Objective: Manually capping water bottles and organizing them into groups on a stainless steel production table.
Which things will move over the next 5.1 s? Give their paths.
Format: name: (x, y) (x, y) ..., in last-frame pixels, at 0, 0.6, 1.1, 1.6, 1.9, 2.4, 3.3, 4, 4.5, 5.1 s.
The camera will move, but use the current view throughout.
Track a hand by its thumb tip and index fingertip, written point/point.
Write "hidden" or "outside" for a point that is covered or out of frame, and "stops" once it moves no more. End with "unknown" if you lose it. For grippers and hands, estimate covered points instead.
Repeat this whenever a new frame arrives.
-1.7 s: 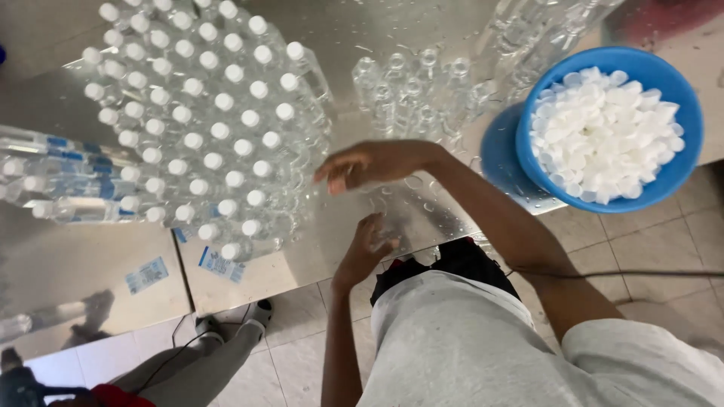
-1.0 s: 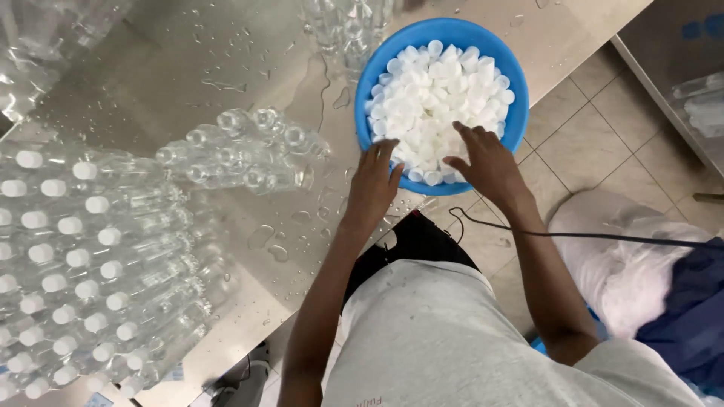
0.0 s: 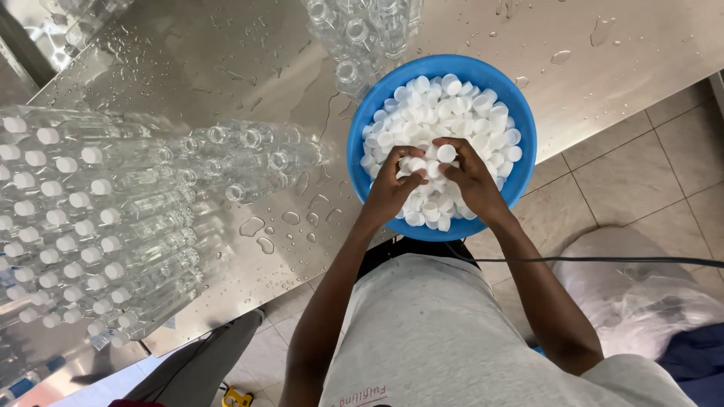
handful of white caps: (412, 167) (411, 168) (408, 161) (424, 180) (425, 187) (356, 217) (226, 203) (220, 201) (229, 237) hidden
handful of white caps: (446, 157) (467, 172) (466, 167) (457, 156) (452, 164) (451, 165) (314, 188) (310, 182) (345, 188) (289, 148)
left hand: (422, 171)/(421, 155) (398, 150)/(417, 142) (403, 151)/(419, 138) (431, 174)/(433, 156) (441, 179)/(439, 163) (366, 211)/(362, 187) (237, 191)/(237, 176) (235, 184)/(238, 176) (226, 231)/(232, 209) (160, 183)/(175, 165)
right hand: (445, 163)/(439, 142) (468, 136)/(445, 128) (474, 127)/(446, 120) (468, 114)/(440, 111) (459, 126)/(438, 128) (445, 132)/(428, 135) (270, 159)/(266, 147) (267, 152)/(268, 152) (324, 169)/(318, 154) (241, 145)/(232, 125)

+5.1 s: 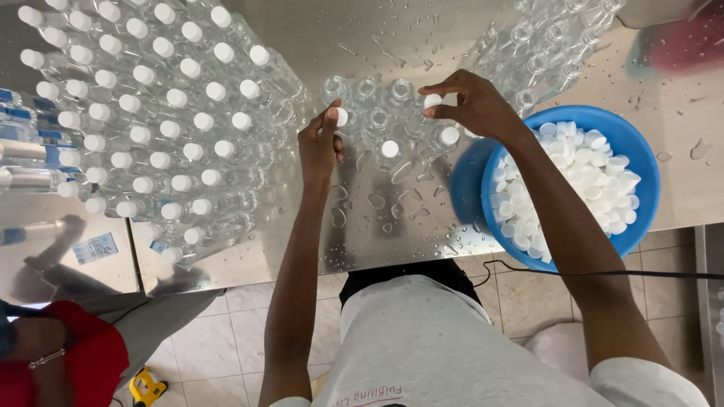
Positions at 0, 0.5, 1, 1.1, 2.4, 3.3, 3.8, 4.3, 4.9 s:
handful of white caps: hidden hidden hidden (337, 144) (322, 182) (309, 83) (309, 96) (309, 110) hidden
handful of white caps: (471, 131) (472, 121) (474, 125) (483, 122) (452, 184) (377, 78) (396, 59) (418, 38) hidden
left hand: (334, 111)/(341, 103) (345, 104)/(352, 101) (336, 110)/(331, 104) (329, 122)/(324, 113) (304, 169)/(327, 157) (333, 63)/(334, 72) (339, 65)/(334, 80) (321, 110)/(321, 83) (387, 128)/(388, 105)
right hand: (428, 110)/(422, 89) (425, 102)/(419, 100) (446, 82)/(439, 83) (474, 71)/(458, 70) (447, 181)/(433, 164) (358, 97)/(355, 86) (353, 99)/(358, 94) (407, 52)/(399, 37) (393, 84)/(386, 81)

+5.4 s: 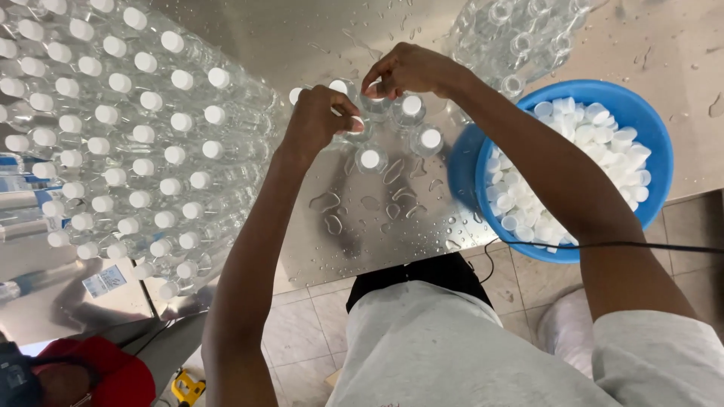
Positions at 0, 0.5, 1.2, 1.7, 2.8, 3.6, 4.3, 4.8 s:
handful of white caps: hidden hidden (533, 164) (545, 161) (500, 107) (493, 89) (485, 89) (532, 153)
handful of white caps: hidden hidden (562, 168) (618, 159) (616, 99) (600, 53) (612, 62) (619, 145)
white bottle cap: hidden hidden hidden hidden (591, 90) (565, 35) (572, 38) (573, 38)
left hand: (362, 129)/(357, 120) (369, 120)/(371, 98) (535, 178)/(551, 151) (548, 147)/(554, 136) (527, 97)/(512, 82) (535, 77)/(514, 70) (530, 76)/(503, 67) (555, 134)/(550, 127)
right hand: (369, 93)/(362, 94) (511, 101)/(499, 84) (548, 179)/(563, 143) (609, 170)/(603, 138) (593, 90)/(589, 73) (569, 32)/(559, 35) (595, 20)/(577, 31) (625, 111)/(610, 119)

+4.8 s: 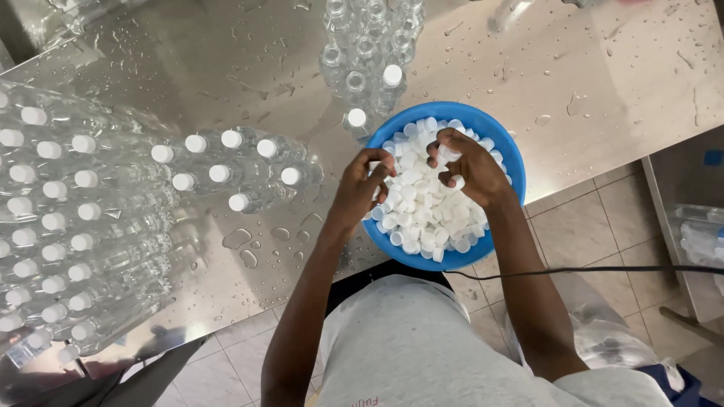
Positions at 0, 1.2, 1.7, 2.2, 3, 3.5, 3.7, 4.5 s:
handful of white caps: (377, 181) (306, 91) (304, 100) (311, 102) (336, 163) (333, 152) (323, 143) (368, 153)
handful of white caps: (450, 165) (431, 58) (422, 43) (423, 42) (463, 130) (447, 122) (445, 102) (452, 133)
white bottle cap: hidden (312, 89) (334, 57) (335, 59) (321, 44) stops
white bottle cap: hidden (408, 56) (399, 39) (399, 43) (403, 39) stops
left hand: (389, 163)/(391, 155) (325, 83)/(319, 85) (340, 40)/(340, 38) (341, 41)/(346, 57) (345, 133)/(351, 121) (337, 123)/(349, 107) (335, 108)/(335, 91) (375, 122)/(390, 126)
right hand: (446, 135)/(439, 142) (407, 52)/(401, 45) (397, 30)/(396, 38) (395, 32)/(391, 38) (459, 99)/(447, 100) (438, 86)/(433, 114) (433, 56)/(425, 96) (437, 121)/(434, 129)

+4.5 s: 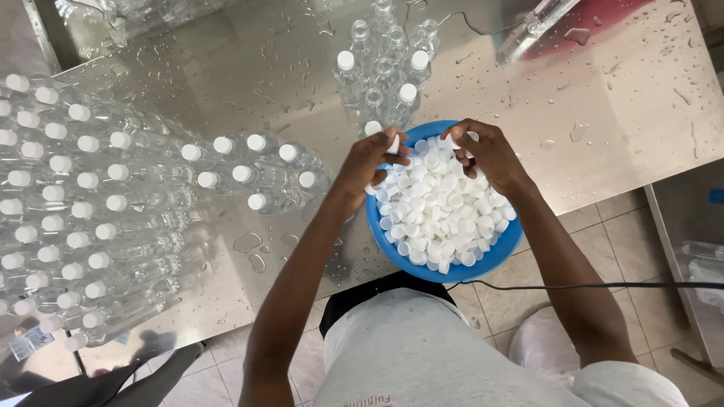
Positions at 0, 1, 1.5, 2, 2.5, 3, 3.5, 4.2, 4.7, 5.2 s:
handful of white caps: (382, 161) (335, 125) (340, 139) (337, 138) (328, 122) (317, 104) (333, 45) (324, 65) (331, 64) hidden
handful of white caps: (462, 145) (435, 97) hidden hidden hidden (480, 30) hidden hidden hidden hidden
white bottle cap: hidden (352, 94) (371, 94) stops
white bottle cap: hidden hidden hidden hidden hidden hidden (348, 19) (359, 25) stops
left hand: (391, 131)/(404, 137) (364, 99)/(362, 82) (381, 101)/(380, 87) (371, 87)/(379, 88) (374, 93)/(380, 91) (335, 76)/(339, 57) (348, 2)/(356, 14) (356, 28)/(359, 16) (366, 20)/(365, 17) (313, 1)/outside
right hand: (448, 133)/(445, 141) (419, 73)/(397, 62) (374, 82)/(376, 63) (376, 64)/(373, 67) (374, 71)/(386, 65) outside/(440, 1) (428, 11)/(427, 12) (416, 20)/(421, 28) (416, 19)/(420, 31) (516, 24)/(497, 30)

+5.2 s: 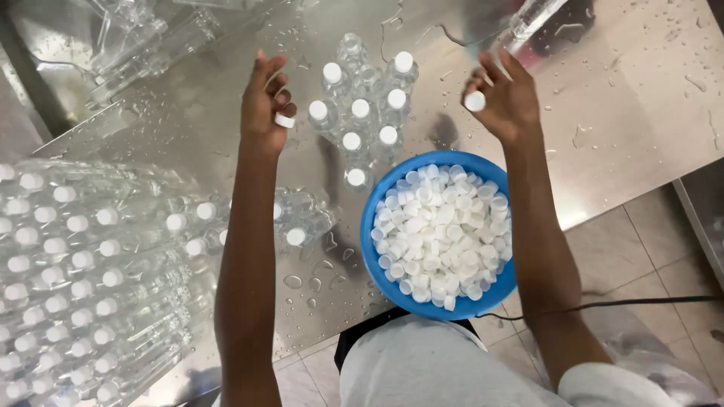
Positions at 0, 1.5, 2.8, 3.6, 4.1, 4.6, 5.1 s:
blue bowl of caps: (446, 235) (446, 235) (446, 235) (446, 235) (450, 238) (470, 233) (506, 216)
clear plastic bottle: (532, 20) (532, 20) (509, 66) (439, 138) (435, 141) (433, 148) (424, 133)
white bottle cap: (475, 102) (368, 82) (375, 79) stops
white bottle cap: (284, 120) (317, 43) (363, 49) stops
white bottle cap: hidden hidden hidden (440, 202) (438, 127) (442, 134) (433, 115)
left hand: (280, 68)/(278, 58) (328, 47)/(326, 34) (366, 27)/(356, 39) (429, 208)/(417, 179) (390, 255)/(361, 235) (406, 274)/(394, 254) (440, 258)/(423, 235)
right hand: (500, 56)/(480, 61) (357, 96)/(360, 73) (500, 60)/(549, 21) (446, 211)/(436, 177) (425, 136)/(434, 120) (433, 141)/(428, 135) (428, 119)/(421, 113)

